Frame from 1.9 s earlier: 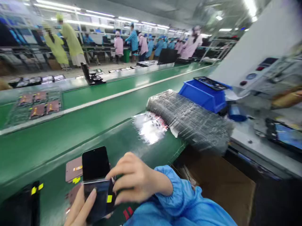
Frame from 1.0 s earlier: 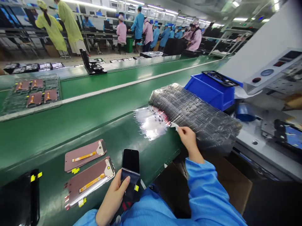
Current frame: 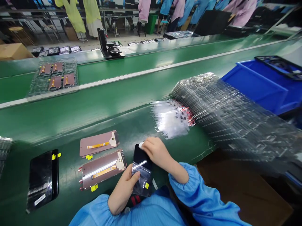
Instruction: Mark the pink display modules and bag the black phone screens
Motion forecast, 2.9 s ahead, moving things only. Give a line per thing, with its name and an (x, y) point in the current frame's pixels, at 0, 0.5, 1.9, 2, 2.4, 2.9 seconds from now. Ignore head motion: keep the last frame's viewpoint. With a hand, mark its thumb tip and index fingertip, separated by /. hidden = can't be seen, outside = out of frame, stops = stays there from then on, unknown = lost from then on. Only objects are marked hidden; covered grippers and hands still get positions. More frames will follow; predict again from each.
black phone screen with pink back and yellow tab: (142, 169) (142, 170) (137, 171) (137, 172) (138, 176) (141, 170)
small white wiping cloth: (142, 146) (144, 149) (161, 137) (165, 139) (165, 139) (143, 155)
left hand: (143, 171)/(143, 165) (142, 171)/(144, 167) (133, 177)/(132, 160) (132, 177)/(133, 160) (131, 181)/(134, 163) (140, 172)/(140, 162)
right hand: (140, 149)/(142, 153) (143, 151)/(142, 154) (163, 136)/(160, 137) (165, 134)/(162, 135) (168, 133)/(166, 131) (147, 156)/(147, 159)

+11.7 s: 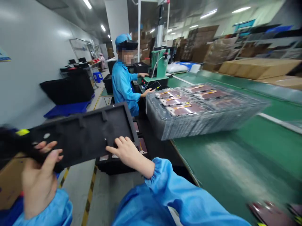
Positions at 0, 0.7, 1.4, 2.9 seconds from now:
black phone screen with pink back and yellow tab: (29, 146) (104, 147) (108, 145) hidden
black foam slotted tray: (85, 136) (126, 147) (125, 145) hidden
left hand: (64, 147)/(54, 140) (106, 148)/(102, 148) (102, 150)/(98, 150) unknown
right hand: (116, 150)/(107, 147) (145, 154)/(137, 152) (148, 147)/(150, 145) unknown

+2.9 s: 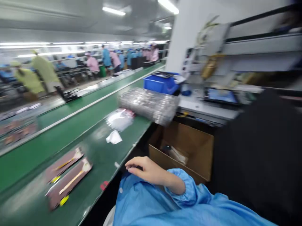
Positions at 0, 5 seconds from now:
right hand: (128, 170)/(124, 168) (152, 90)/(153, 89)

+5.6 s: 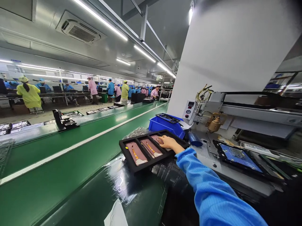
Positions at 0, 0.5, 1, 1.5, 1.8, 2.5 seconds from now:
pink display module with orange cable: (161, 142) (166, 139) (127, 166) outside outside outside
right hand: (160, 143)/(160, 139) (161, 145)/(162, 141) (137, 167)/(129, 153) (136, 154)/(140, 153) (135, 156)/(139, 153) (134, 150)/(138, 147)

